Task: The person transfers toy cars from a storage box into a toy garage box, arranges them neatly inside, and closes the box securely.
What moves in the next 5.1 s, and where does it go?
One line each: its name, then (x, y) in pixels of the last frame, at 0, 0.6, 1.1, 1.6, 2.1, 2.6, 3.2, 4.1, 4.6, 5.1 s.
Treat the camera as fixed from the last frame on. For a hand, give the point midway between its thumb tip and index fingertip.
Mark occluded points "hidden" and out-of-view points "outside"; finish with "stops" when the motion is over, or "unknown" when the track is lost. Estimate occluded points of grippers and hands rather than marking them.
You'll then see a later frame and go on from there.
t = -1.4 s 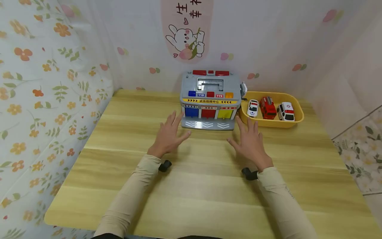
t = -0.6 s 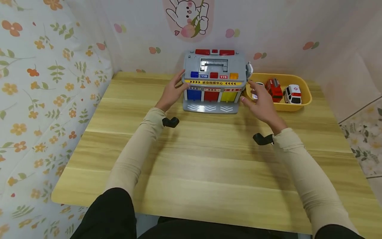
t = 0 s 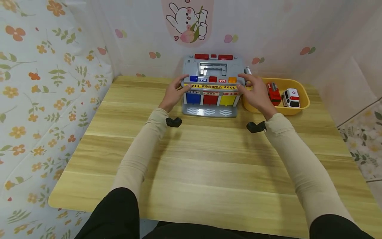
right hand: (240, 80) (236, 78) (236, 78) (235, 79) (236, 79) (235, 80) (236, 80) (255, 73) (275, 76) (286, 84)

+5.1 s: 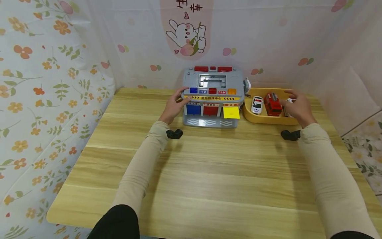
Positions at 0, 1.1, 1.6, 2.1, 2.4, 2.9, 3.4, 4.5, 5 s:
white toy ambulance: (289, 106) (288, 106) (288, 105) (294, 97) (292, 95) (281, 99) (272, 106) (254, 116) (246, 123)
right hand: (285, 93) (288, 107) (288, 106) (292, 97) (292, 93) (287, 98) (278, 106) (260, 117) (250, 124)

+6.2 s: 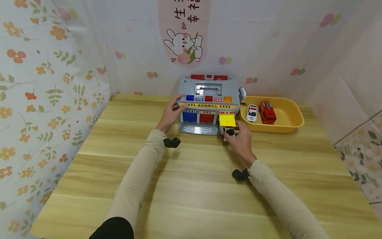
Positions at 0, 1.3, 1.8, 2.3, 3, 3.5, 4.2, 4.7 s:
right hand: (230, 127) (228, 139) (229, 134) (233, 128) (232, 124) (233, 125) stops

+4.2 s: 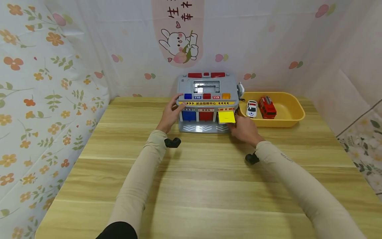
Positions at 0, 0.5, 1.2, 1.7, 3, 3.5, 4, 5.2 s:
right hand: (233, 124) (232, 124) (242, 119) (240, 107) (230, 107) (230, 106) (230, 106) (212, 104)

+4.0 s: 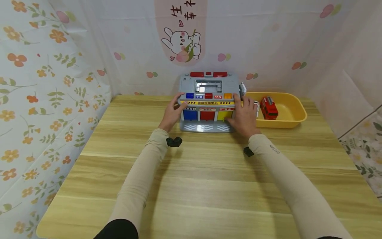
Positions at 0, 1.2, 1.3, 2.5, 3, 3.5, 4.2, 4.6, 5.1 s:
right hand: (232, 106) (213, 103) (212, 103) (212, 103) (214, 100) (238, 86) (267, 101) (268, 108) (268, 110)

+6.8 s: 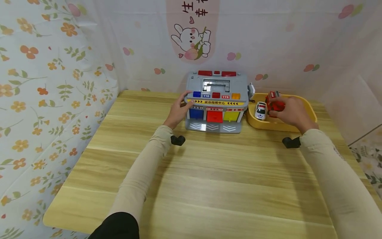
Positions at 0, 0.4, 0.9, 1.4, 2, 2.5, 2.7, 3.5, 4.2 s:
red toy fire truck: (275, 102) (274, 104) (274, 108) (262, 116) (244, 129) (228, 132) (222, 133) (214, 131) (211, 130)
right hand: (274, 107) (272, 109) (272, 113) (261, 123) (243, 136) (226, 140) (220, 140) (212, 136) (214, 131)

